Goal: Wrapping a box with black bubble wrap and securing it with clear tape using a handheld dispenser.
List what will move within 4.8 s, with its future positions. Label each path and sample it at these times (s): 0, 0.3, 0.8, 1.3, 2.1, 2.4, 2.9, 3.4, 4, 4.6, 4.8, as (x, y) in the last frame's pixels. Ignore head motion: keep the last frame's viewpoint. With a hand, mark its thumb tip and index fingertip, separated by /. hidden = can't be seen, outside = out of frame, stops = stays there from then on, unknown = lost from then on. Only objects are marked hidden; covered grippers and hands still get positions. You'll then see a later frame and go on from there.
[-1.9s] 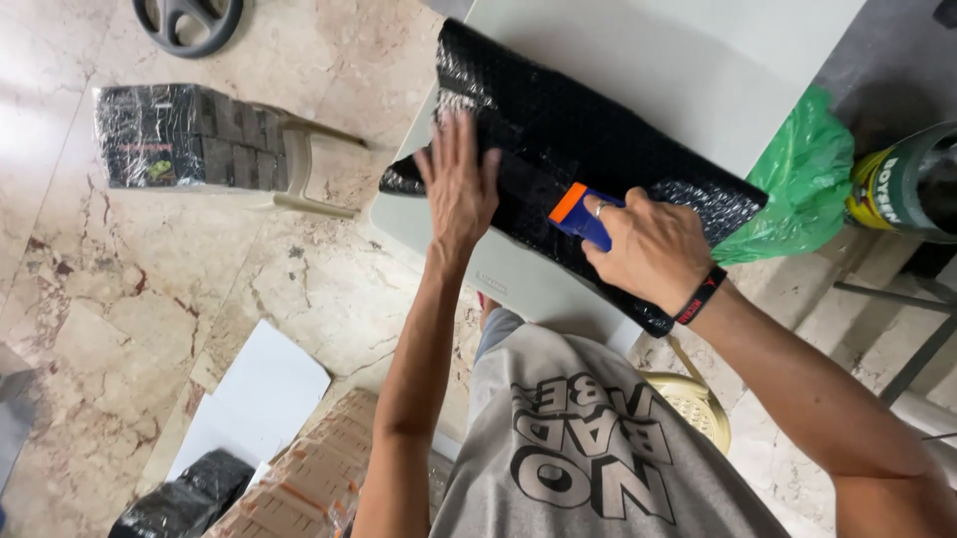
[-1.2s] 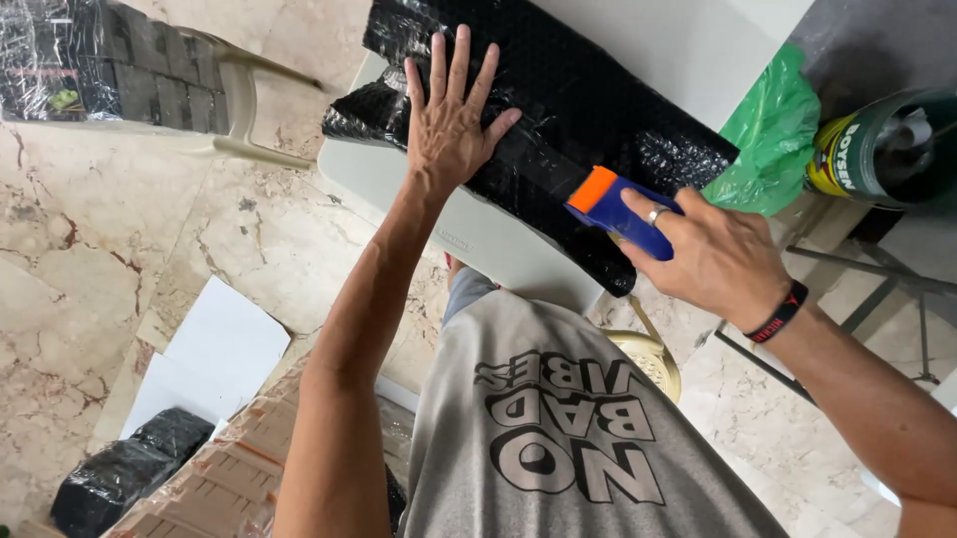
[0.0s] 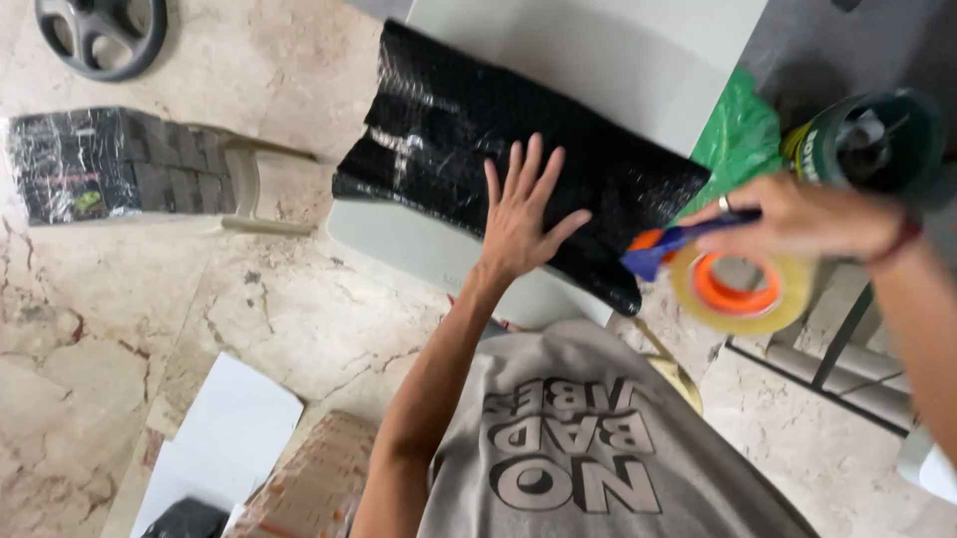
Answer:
blue and orange tape dispenser with clear tape roll: (721, 272) (615, 281) (511, 279) (507, 313) (540, 185) (524, 163) (506, 166) stops
left hand: (585, 218)/(559, 155) (563, 232)/(579, 222) (452, 206)/(466, 215) (457, 193)/(461, 200) (374, 18)/(432, 83) (373, 18)/(443, 95) (295, 52)/(288, 44) (392, 138)/(395, 131) (437, 146)/(443, 137) (441, 145)/(449, 148) (418, 132)/(429, 135)
right hand: (701, 250)/(689, 232) (608, 309)/(620, 253) (454, 285)/(468, 226) (435, 300)/(474, 251) (554, 145)/(569, 119) (462, 123)/(439, 72) (286, 48)/(282, 29) (359, 114)/(404, 123) (367, 90)/(379, 86) (358, 102)/(378, 102) (368, 110)/(373, 101)

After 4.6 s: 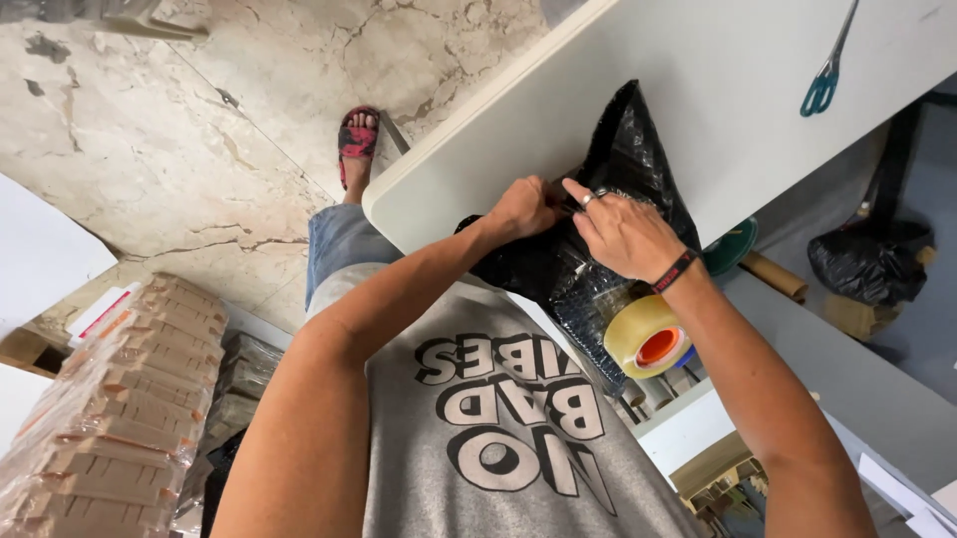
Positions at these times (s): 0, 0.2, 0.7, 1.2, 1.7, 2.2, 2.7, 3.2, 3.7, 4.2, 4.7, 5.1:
box wrapped in black bubble wrap: (591, 257) (590, 254) (593, 256) (595, 259) (602, 264) (607, 262) (608, 266) (607, 264) (609, 267) (609, 275) (666, 309) (704, 386)
left hand: (563, 211)/(561, 207) (555, 190)/(553, 186) (569, 213)/(567, 211) (567, 221)/(567, 220) (563, 220)/(566, 226) (570, 222)/(559, 200) (571, 218)/(565, 204) (615, 270)/(579, 222) (613, 268)/(573, 224) (621, 285)/(586, 213) (663, 319)/(669, 277) (733, 379)/(737, 351)
right hand: (577, 211)/(575, 193) (576, 218)/(565, 180) (578, 198)/(560, 158) (567, 161)/(556, 149) (571, 206)/(575, 203) (573, 209)/(576, 205) (577, 210)/(582, 205) (569, 200)/(592, 198) (578, 207)/(595, 203) (601, 223)/(621, 227) (713, 386)/(721, 354) (698, 438)/(693, 426)

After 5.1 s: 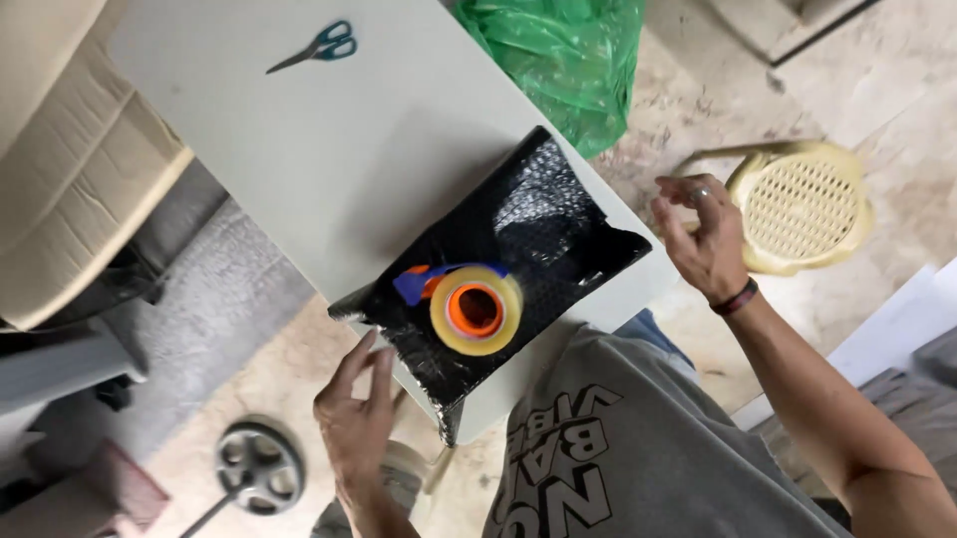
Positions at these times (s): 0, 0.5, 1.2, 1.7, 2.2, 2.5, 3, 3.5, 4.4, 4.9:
box wrapped in black bubble wrap: (496, 284) (514, 253) (505, 268) (506, 275) (491, 273) stops
blue and orange tape dispenser with clear tape roll: (468, 305) (468, 305) (468, 305) (468, 305) (468, 305) (484, 300) (491, 352) (520, 381) (499, 75) (452, 122)
left hand: (401, 358)/(392, 336) (556, 226)/(543, 226) (551, 238)/(544, 245) (540, 231)/(530, 241) (436, 210)/(442, 200) (370, 309)/(431, 318) (435, 360)/(442, 342) (456, 341)/(460, 331) (380, 345)/(403, 329) (380, 211)/(452, 219)
right hand: (657, 197)/(656, 184) (586, 210)/(604, 188) (555, 236)/(560, 209) (544, 238)/(538, 236) (502, 267)/(500, 209) (483, 304)/(464, 245) (503, 397)/(494, 372) (521, 426)/(489, 386) (498, 52)/(502, 35) (444, 101)/(416, 65)

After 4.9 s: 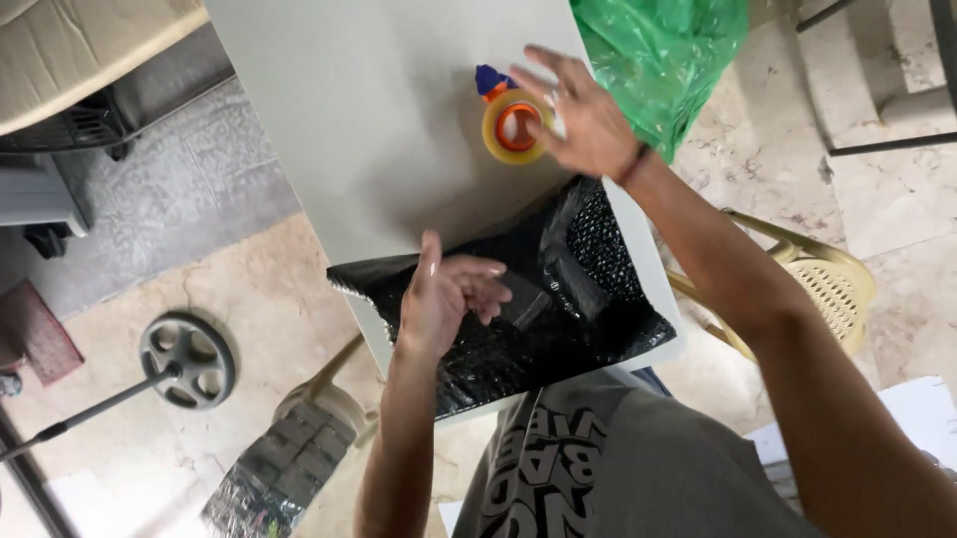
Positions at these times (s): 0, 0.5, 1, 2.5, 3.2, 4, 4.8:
box wrapped in black bubble wrap: (508, 306) (508, 306) (532, 281) (530, 295) (524, 297) (509, 313) (456, 358)
left hand: (427, 242)/(501, 275) (626, 230)/(626, 297) (634, 233)/(642, 222) (611, 233)/(624, 238) (627, 244)/(645, 239) (617, 291)/(600, 293) (312, 316)/(320, 300)
right hand: (530, 123)/(518, 77) (652, 332)/(652, 336) (748, 258)/(752, 249) (640, 251)/(632, 248) (622, 252)/(624, 249) (591, 277)/(587, 274) (531, 291)/(565, 283)

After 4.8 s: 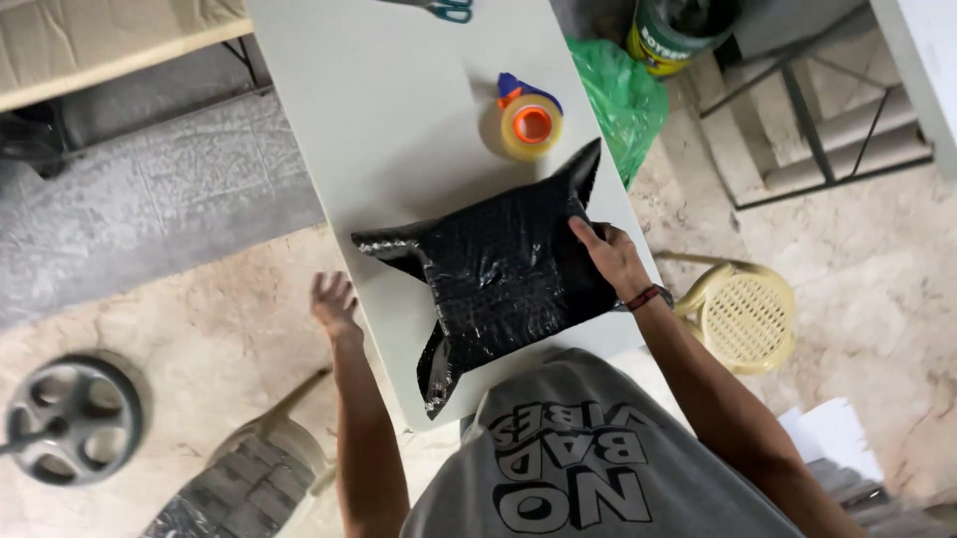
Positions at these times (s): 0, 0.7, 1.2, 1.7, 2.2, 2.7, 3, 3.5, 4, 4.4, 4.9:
box wrapped in black bubble wrap: (501, 276) (544, 269) (549, 281) (516, 311) (542, 321) (533, 327) (540, 298) (550, 296) (531, 285) (531, 284) (541, 281)
left hand: (321, 283)/(326, 272) (448, 275)/(463, 286) (456, 298)/(462, 291) (488, 324)/(440, 318) (563, 439)/(546, 373) (568, 398)/(580, 383) (575, 339)/(552, 357) (554, 319)/(521, 289) (509, 220)/(487, 237) (496, 222)/(501, 200) (521, 199)/(498, 202)
right hand: (566, 218)/(582, 229) (610, 196)/(617, 222) (600, 200)/(608, 225) (545, 270)/(555, 259) (670, 367)/(625, 326) (635, 406)/(599, 379) (585, 330)/(612, 323) (578, 330)/(574, 317) (570, 320)/(528, 262) (571, 313)/(519, 249) (570, 311)/(509, 246)

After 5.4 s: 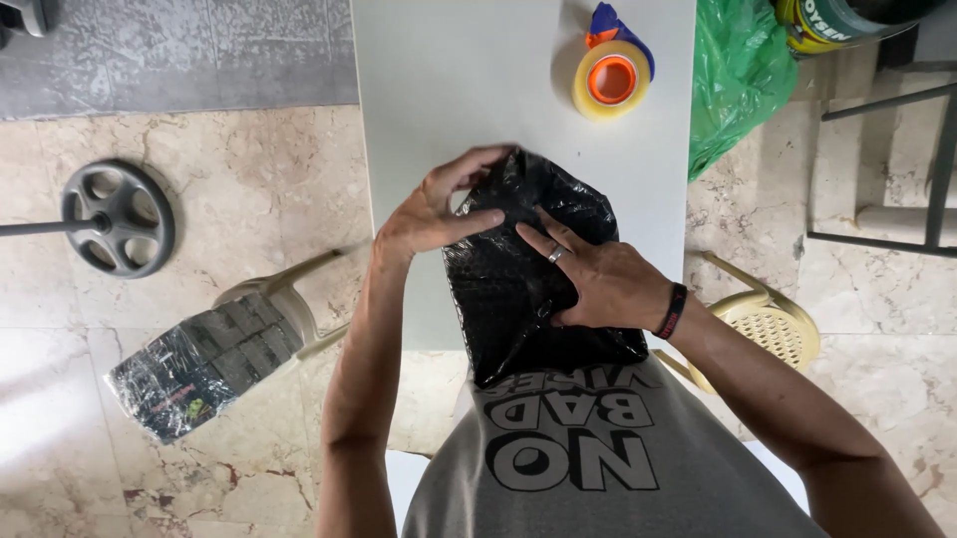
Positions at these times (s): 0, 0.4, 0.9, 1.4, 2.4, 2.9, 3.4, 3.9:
box wrapped in black bubble wrap: (538, 276) (538, 280) (536, 287) (540, 303) (519, 335) (504, 337) (517, 338) (520, 332)
blue and orange tape dispenser with clear tape roll: (613, 72) (613, 72) (613, 72) (613, 72) (676, 276) (538, 299) (534, 362) (554, 495)
left hand: (508, 219)/(516, 144) (532, 224)/(528, 168) (525, 257)/(550, 230) (550, 331)/(537, 274) (534, 328)/(529, 302) (530, 334)/(527, 312) (533, 324)/(524, 315) (531, 320)/(523, 314)
right hand: (558, 323)/(516, 224) (556, 325)/(517, 241) (542, 289)/(551, 267) (626, 130)/(643, 118) (692, 273)/(674, 242) (510, 279)/(527, 242) (497, 349)/(532, 316) (542, 510)/(559, 462)

